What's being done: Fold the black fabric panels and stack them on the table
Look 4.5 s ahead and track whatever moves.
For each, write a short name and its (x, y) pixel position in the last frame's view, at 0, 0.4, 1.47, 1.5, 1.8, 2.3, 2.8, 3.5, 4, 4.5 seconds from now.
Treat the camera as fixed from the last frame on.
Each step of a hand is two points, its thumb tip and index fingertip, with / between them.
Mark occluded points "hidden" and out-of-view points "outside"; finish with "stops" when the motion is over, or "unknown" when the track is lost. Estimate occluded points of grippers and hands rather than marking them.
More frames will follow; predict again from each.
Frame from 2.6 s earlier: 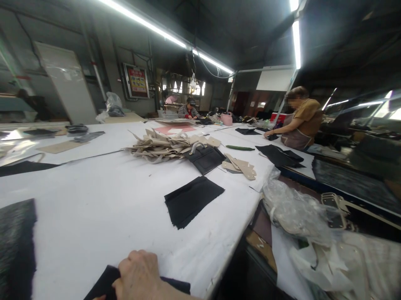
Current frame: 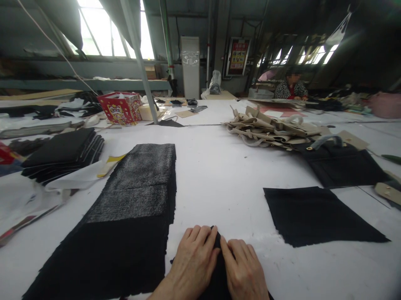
black fabric panel: (219, 283) (218, 288) (218, 259) (219, 260) (216, 272) outside outside outside outside outside
left hand: (213, 248)/(220, 230) (211, 244)/(222, 224) (208, 242)/(225, 237) (208, 242)/(224, 236) (210, 238)/(223, 230) (212, 242)/(224, 228) (217, 247)/(228, 234) (220, 259)/(239, 247) (227, 266)/(246, 256) (233, 274)/(253, 264)
right hand: (230, 253)/(221, 239) (230, 253)/(221, 240) (226, 246)/(222, 235) (226, 246)/(223, 235) (229, 245)/(225, 238) (235, 249)/(227, 243) (242, 260)/(233, 250) (256, 279)/(246, 266) (265, 289)/(253, 276) outside/(259, 282)

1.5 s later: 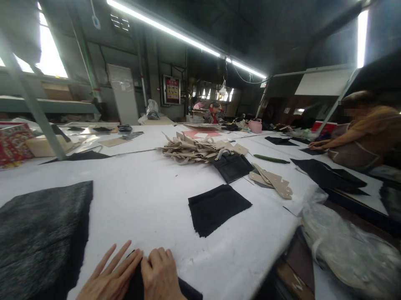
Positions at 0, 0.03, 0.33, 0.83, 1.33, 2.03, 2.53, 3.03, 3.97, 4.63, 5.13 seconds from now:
black fabric panel: (137, 290) (138, 290) outside outside outside outside outside outside outside outside outside
left hand: (125, 278)/(147, 261) (125, 279)/(146, 261) (127, 272)/(145, 255) (129, 274)/(144, 252) (134, 276)/(148, 256) (137, 287)/(157, 262) (143, 289)/(162, 267) (148, 293)/(167, 270) outside/(178, 275) outside/(180, 273) outside/(183, 277)
right hand: (147, 270)/(142, 261) (148, 270)/(143, 260) (150, 267)/(145, 262) (153, 266)/(146, 266) (160, 273)/(152, 268) (170, 282)/(161, 277) (176, 286)/(167, 282) (183, 290)/(172, 283) (192, 294)/(183, 286) (201, 299)/(191, 288) outside/(194, 295)

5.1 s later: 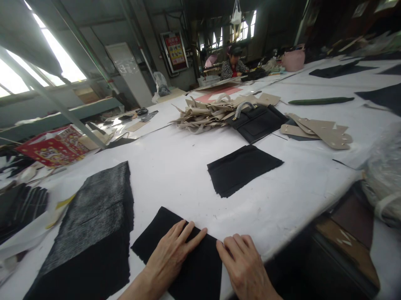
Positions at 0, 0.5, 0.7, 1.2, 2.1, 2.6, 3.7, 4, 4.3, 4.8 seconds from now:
black fabric panel: (189, 260) (188, 261) (188, 262) (187, 264) (186, 245) (233, 201) (237, 170) stops
black fabric panel: (81, 273) (81, 273) (81, 273) (81, 273) (81, 273) (81, 273) (81, 273) (76, 289) stops
left hand: (179, 244)/(207, 230) (179, 245)/(207, 229) (180, 245)/(207, 230) (187, 246)/(206, 229) (180, 228)/(182, 227) (209, 187)/(209, 190) (151, 211)/(149, 210) (104, 252)/(109, 253) (93, 259)/(101, 255) unknown
right hand: (227, 253)/(216, 244) (233, 250)/(221, 236) (231, 257)/(217, 242) (215, 246)/(203, 231) (200, 237)/(199, 222) (245, 179)/(237, 176) unknown

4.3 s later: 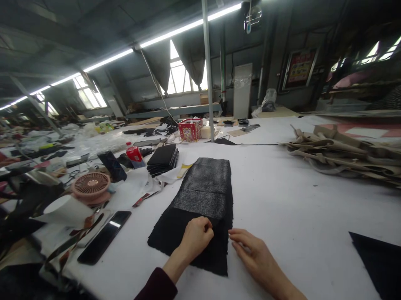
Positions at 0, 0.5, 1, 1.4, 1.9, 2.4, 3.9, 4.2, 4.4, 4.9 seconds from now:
black fabric panel: (187, 236) (194, 242) (206, 252) outside outside (275, 299) (269, 287) (272, 293) (272, 296) (267, 294)
right hand: (235, 242)/(228, 240) (222, 234)/(217, 235) (251, 234)/(242, 245) (282, 265)/(286, 274) (284, 271)/(273, 259) (285, 273)/(271, 254) (284, 271)/(274, 254) (284, 272)/(273, 254) (285, 272)/(274, 255) (279, 270)/(275, 255)

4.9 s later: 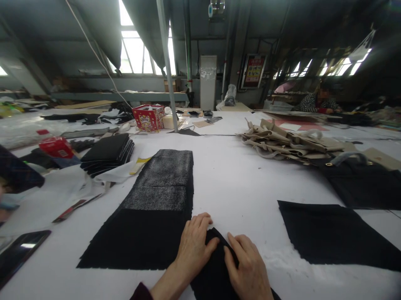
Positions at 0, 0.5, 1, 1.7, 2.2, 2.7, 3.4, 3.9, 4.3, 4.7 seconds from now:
black fabric panel: (217, 275) (218, 277) (223, 273) (221, 274) (221, 270) (221, 270) (222, 276) (231, 294) outside outside
left hand: (212, 238)/(214, 227) (213, 239)/(213, 235) (215, 240)/(214, 241) (216, 240)/(227, 229) (216, 239)/(226, 229) (215, 238)/(224, 228) (216, 240)/(227, 232) (217, 243)/(228, 233) (216, 249)/(231, 236) (219, 255)/(237, 242)
right hand: (230, 247)/(227, 235) (226, 235)/(222, 235) (225, 221)/(226, 237) (232, 241)/(224, 234) (231, 243)/(222, 235) (230, 243)/(222, 239) (233, 243)/(223, 237) (241, 252)/(231, 245) (248, 262)/(236, 252) (256, 273)/(243, 263)

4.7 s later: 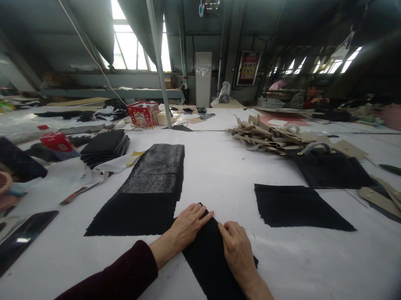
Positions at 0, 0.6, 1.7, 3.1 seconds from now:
black fabric panel: (212, 256) (216, 262) (223, 269) (228, 264)
left hand: (200, 222)/(214, 212) (205, 225)/(221, 221) (218, 242)/(237, 239) (221, 256)/(246, 254)
right hand: (226, 231)/(217, 226) (237, 244)/(227, 236) (256, 267)/(247, 253) (267, 275)/(256, 259)

